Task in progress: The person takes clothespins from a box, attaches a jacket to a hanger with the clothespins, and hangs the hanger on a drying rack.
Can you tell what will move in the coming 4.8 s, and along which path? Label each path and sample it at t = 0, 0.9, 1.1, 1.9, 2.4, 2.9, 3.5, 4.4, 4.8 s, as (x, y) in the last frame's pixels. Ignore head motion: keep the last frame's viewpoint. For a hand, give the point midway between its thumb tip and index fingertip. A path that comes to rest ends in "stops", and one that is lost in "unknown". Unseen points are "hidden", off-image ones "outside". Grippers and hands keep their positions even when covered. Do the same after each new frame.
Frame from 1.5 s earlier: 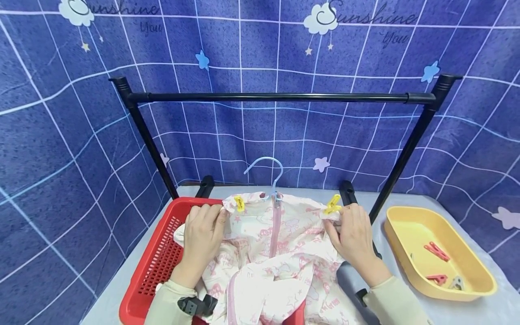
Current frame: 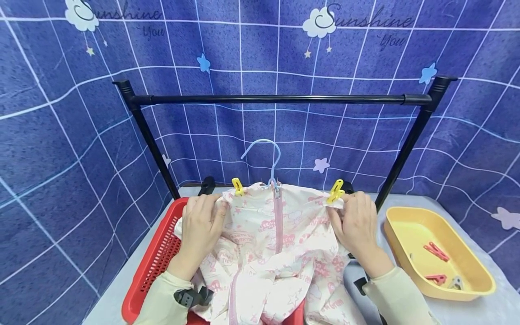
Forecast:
white and pink jacket clipped to a blue hanger: (272, 246) (275, 239) (277, 236) (283, 225) (284, 220) (284, 217) (284, 214) (289, 207) (291, 207)
left hand: (218, 200) (205, 201) (203, 202) (196, 205) (198, 211) (208, 224) (217, 235) (239, 247) (257, 253)
right hand: (330, 202) (336, 191) (339, 188) (355, 176) (359, 170) (360, 164) (361, 157) (369, 142) (367, 145)

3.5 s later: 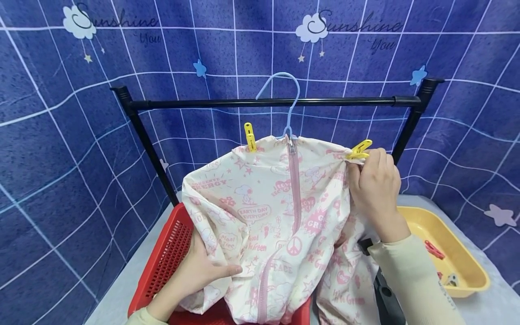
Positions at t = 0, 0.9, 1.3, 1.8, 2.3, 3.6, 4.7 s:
white and pink jacket clipped to a blue hanger: (281, 215) (286, 208) (288, 207) (291, 211) (291, 212) (294, 213) (305, 199)
left hand: (215, 237) (237, 248) (255, 254) (264, 262) (275, 264) (255, 243) (253, 211)
right hand: (355, 158) (362, 143) (360, 146) (361, 149) (359, 152) (359, 156) (372, 146)

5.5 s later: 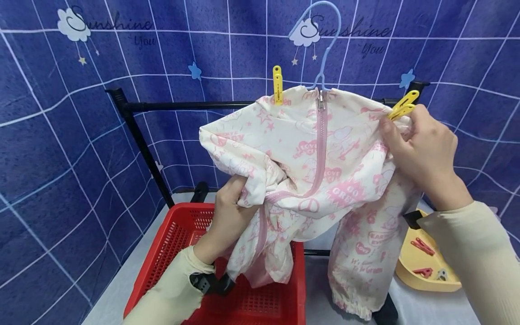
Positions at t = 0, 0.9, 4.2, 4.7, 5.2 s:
white and pink jacket clipped to a blue hanger: (311, 175) (341, 158) (394, 207) (395, 223) (394, 229)
left hand: (255, 187) (283, 165) (352, 201) (351, 219) (349, 226)
right hand: (392, 123) (437, 93) unknown

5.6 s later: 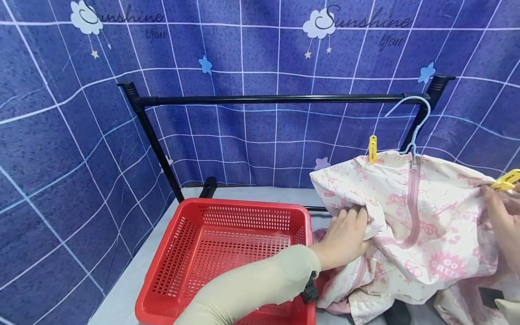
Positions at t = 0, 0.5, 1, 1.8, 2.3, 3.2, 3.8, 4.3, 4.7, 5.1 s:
left hand: (360, 231) (356, 236) (349, 244) (339, 238) (329, 233) (248, 174) (177, 154) (160, 149) stops

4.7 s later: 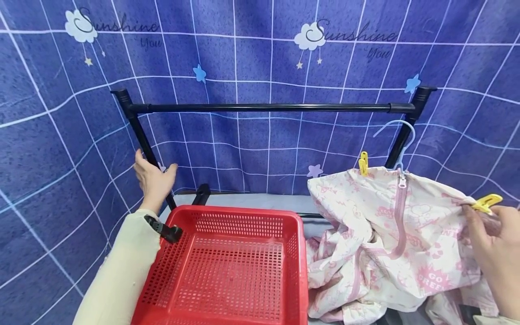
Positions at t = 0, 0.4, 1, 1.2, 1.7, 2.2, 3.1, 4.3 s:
white and pink jacket clipped to a blue hanger: (397, 248) (396, 248) (397, 247) (396, 247) (397, 242) (394, 232) (380, 216) (377, 218)
right hand: (476, 209) (476, 209) (477, 208) (476, 205) (481, 198) (482, 187) (462, 155) (449, 156)

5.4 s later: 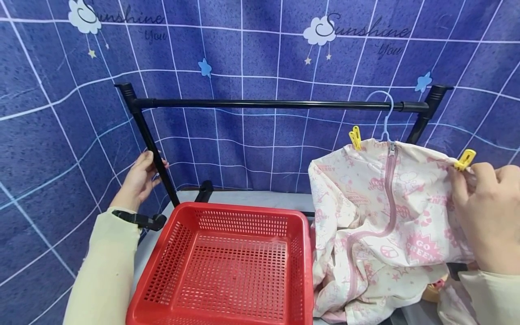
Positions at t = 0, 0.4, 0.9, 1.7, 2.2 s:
right hand: (462, 171) (460, 173) (459, 179) (460, 187) (458, 190)

